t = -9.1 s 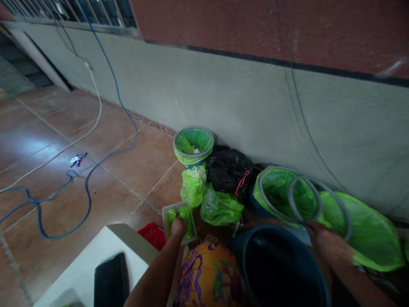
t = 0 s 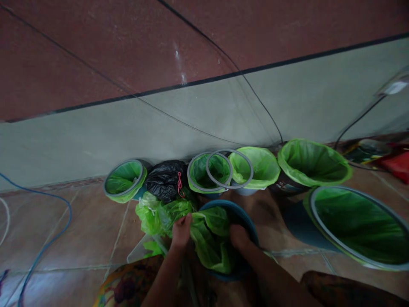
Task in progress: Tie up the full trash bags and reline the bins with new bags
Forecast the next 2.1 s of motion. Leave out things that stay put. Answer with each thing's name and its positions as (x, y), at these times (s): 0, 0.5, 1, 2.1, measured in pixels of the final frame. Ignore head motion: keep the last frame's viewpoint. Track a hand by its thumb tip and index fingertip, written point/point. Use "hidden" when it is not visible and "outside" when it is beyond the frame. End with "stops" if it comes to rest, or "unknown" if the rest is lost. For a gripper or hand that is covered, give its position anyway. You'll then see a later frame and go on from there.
green trash bag: (212, 239) (221, 238) stops
left hand: (191, 214)/(193, 225) (187, 214)/(189, 217) (207, 216)/(214, 204) (209, 202)/(211, 201)
right hand: (234, 234)/(231, 235) (263, 221)/(258, 221) unknown

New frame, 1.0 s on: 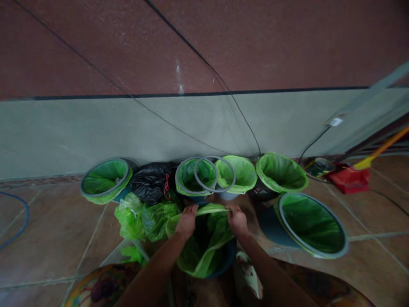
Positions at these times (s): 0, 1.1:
left hand: (193, 218)/(200, 207) (195, 204)/(197, 204)

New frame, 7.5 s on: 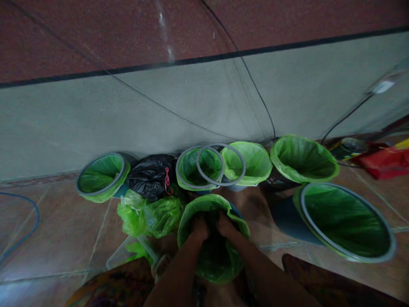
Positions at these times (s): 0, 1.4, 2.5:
left hand: (207, 229)/(203, 217) (224, 198)/(225, 197) (202, 225)/(196, 213)
right hand: (216, 220)/(216, 212) (244, 207)/(240, 204) (218, 216)/(218, 206)

